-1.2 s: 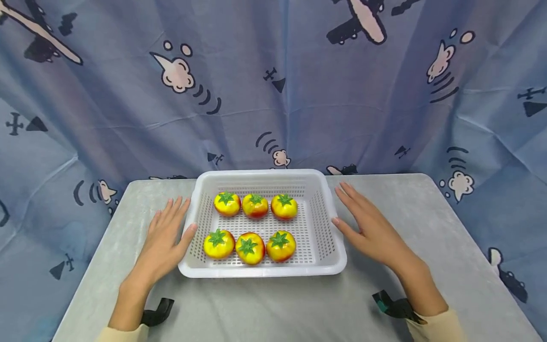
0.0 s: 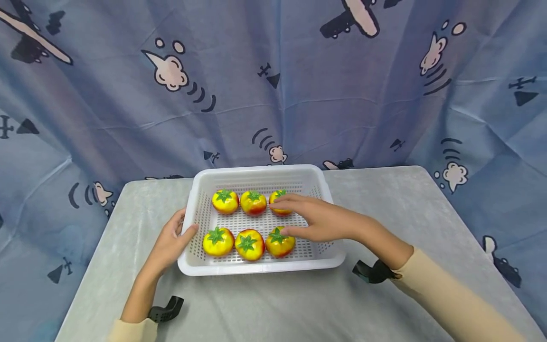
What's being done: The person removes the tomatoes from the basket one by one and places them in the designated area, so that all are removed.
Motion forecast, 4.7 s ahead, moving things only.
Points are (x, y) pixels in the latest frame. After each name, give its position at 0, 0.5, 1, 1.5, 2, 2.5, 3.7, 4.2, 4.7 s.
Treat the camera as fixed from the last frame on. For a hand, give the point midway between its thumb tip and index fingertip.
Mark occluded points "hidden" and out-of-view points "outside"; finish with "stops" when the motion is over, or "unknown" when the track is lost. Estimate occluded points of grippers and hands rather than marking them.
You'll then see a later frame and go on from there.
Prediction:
yellow-red tomato with green stem: (279, 242) (279, 242) (278, 243) (277, 244) (280, 243) (278, 242) (289, 210) (313, 196) (334, 192)
right hand: (284, 222) (278, 237) (280, 246) (284, 246) (283, 242) (283, 245) (292, 213) (317, 198) (337, 191)

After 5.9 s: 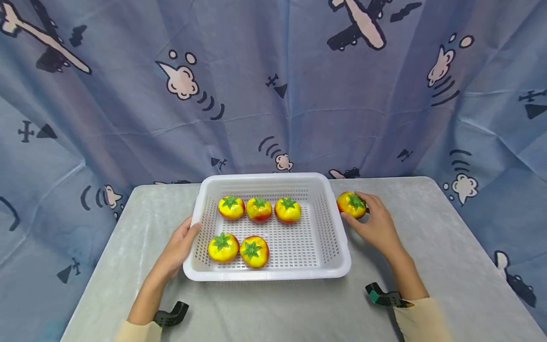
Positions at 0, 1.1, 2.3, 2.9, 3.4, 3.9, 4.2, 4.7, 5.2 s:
right hand: (359, 204) (359, 209) (362, 207) (357, 199) (340, 195) (316, 198) (304, 203) (292, 203) (288, 207)

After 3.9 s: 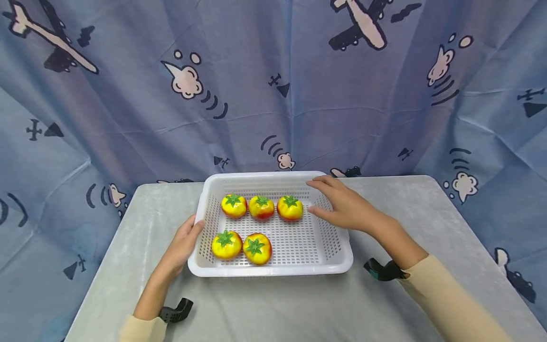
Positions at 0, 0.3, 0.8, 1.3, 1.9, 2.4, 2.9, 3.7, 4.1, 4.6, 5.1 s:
yellow-red tomato with green stem: (290, 208) (290, 208) (290, 208) (289, 208) (289, 207) (289, 208) (291, 205) (309, 198) (320, 196) (334, 196) (344, 195)
right hand: (317, 196) (306, 201) (294, 201) (290, 205) (292, 206) (292, 207) (295, 206) (313, 199) (325, 196) (339, 196) (351, 195)

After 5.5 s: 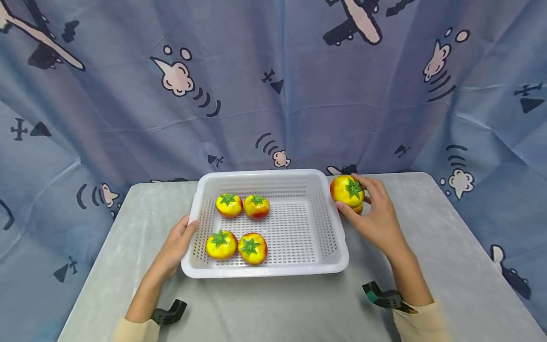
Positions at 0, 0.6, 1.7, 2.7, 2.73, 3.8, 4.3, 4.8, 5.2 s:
yellow-red tomato with green stem: (347, 191) (353, 191) (367, 189) (378, 193) (377, 194) (375, 203) stops
right hand: (353, 190) (360, 189) (373, 187) (384, 190) (384, 191) (381, 201) stops

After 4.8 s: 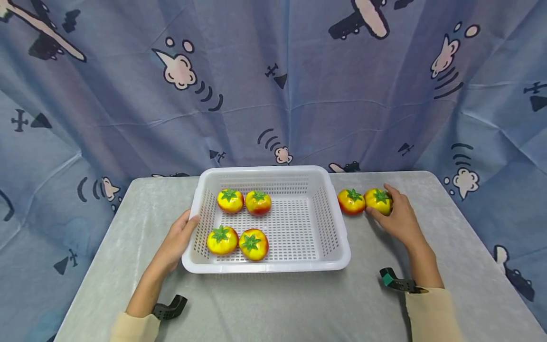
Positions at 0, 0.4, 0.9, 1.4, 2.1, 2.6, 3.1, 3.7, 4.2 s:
right hand: (385, 197) (385, 197) (387, 195) (374, 186) (330, 182) (303, 185) (282, 187) (266, 192) (259, 196)

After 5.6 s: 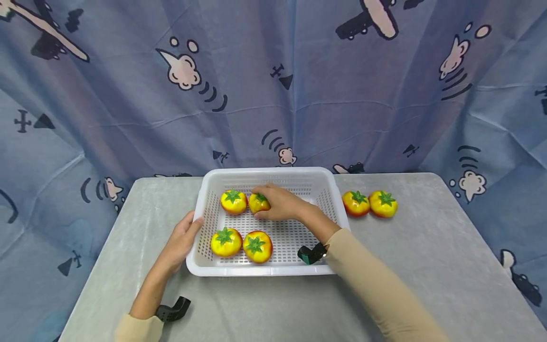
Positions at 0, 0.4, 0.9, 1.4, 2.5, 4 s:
yellow-red tomato with green stem: (260, 203) (260, 204) (260, 203) (262, 200) (295, 193) (346, 196)
right hand: (263, 204) (263, 204) (264, 204) (264, 201) (297, 194) (350, 198)

